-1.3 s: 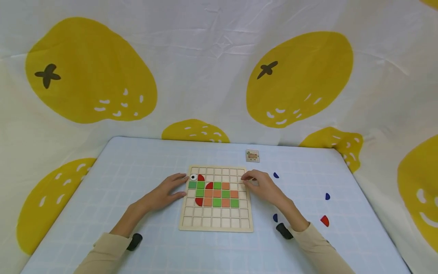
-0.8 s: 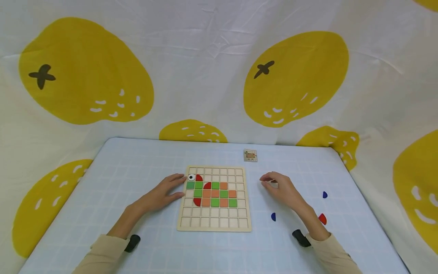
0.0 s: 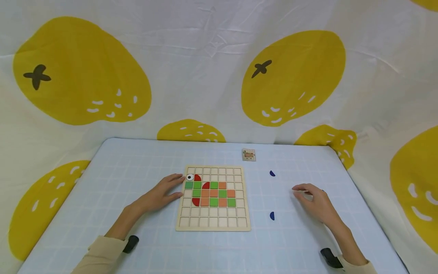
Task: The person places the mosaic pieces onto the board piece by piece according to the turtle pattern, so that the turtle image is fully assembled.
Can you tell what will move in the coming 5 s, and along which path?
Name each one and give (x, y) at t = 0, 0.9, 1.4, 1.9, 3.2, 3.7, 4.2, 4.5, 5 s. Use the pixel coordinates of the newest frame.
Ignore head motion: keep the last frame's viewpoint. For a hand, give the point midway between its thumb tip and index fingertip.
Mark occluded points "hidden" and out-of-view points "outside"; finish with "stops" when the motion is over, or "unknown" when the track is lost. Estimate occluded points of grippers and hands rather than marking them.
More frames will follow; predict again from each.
red quarter-circle mosaic piece: (321, 217) (321, 217) (319, 212) (311, 204) (273, 181) (255, 180) (238, 179) (232, 181) (230, 185)
right hand: (295, 193) (318, 214) (317, 215) (310, 206) (271, 184) (253, 182) (236, 181) (230, 183) (228, 185)

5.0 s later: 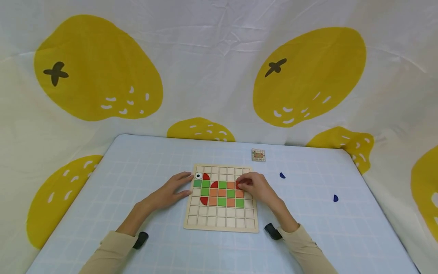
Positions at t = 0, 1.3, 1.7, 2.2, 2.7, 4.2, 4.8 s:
blue semicircle mosaic piece: (282, 176) (282, 176) (282, 176) (281, 178) (282, 180) (256, 190) (248, 195)
right hand: (237, 185) (267, 175) (278, 176) (280, 179) (282, 180) (256, 190) (248, 195)

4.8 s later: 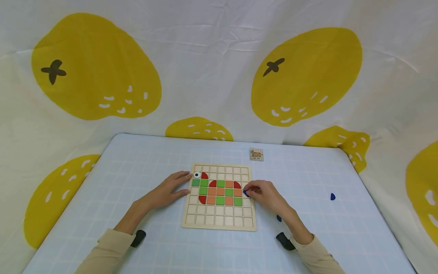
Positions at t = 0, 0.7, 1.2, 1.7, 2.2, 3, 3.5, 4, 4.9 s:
blue semicircle mosaic piece: (279, 218) (279, 218) (279, 218) (280, 216) (279, 216) (276, 212) (261, 206) (246, 204) (229, 211)
right hand: (246, 193) (254, 195) (267, 207) (277, 218) (277, 220) (272, 216) (258, 210) (243, 208) (227, 215)

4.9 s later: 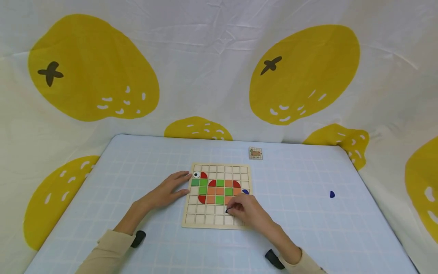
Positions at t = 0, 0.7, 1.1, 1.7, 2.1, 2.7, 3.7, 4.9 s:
blue semicircle mosaic piece: (332, 195) (332, 195) (332, 195) (332, 195) (332, 195) hidden (328, 190) (309, 187)
right hand: (226, 214) (229, 213) (244, 205) (268, 192) (284, 186) (308, 183) (329, 192) (309, 190)

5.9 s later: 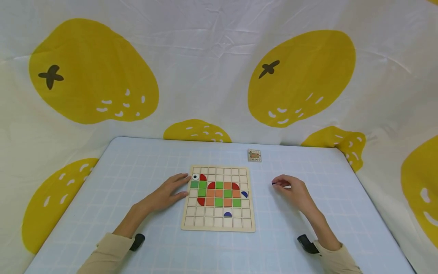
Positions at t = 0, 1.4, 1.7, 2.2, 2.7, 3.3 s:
blue semicircle mosaic piece: (274, 183) (227, 192) (219, 196) (211, 207) (208, 212) (208, 214)
right hand: (274, 186) (225, 195) (217, 201) (209, 211) (206, 215) (202, 211)

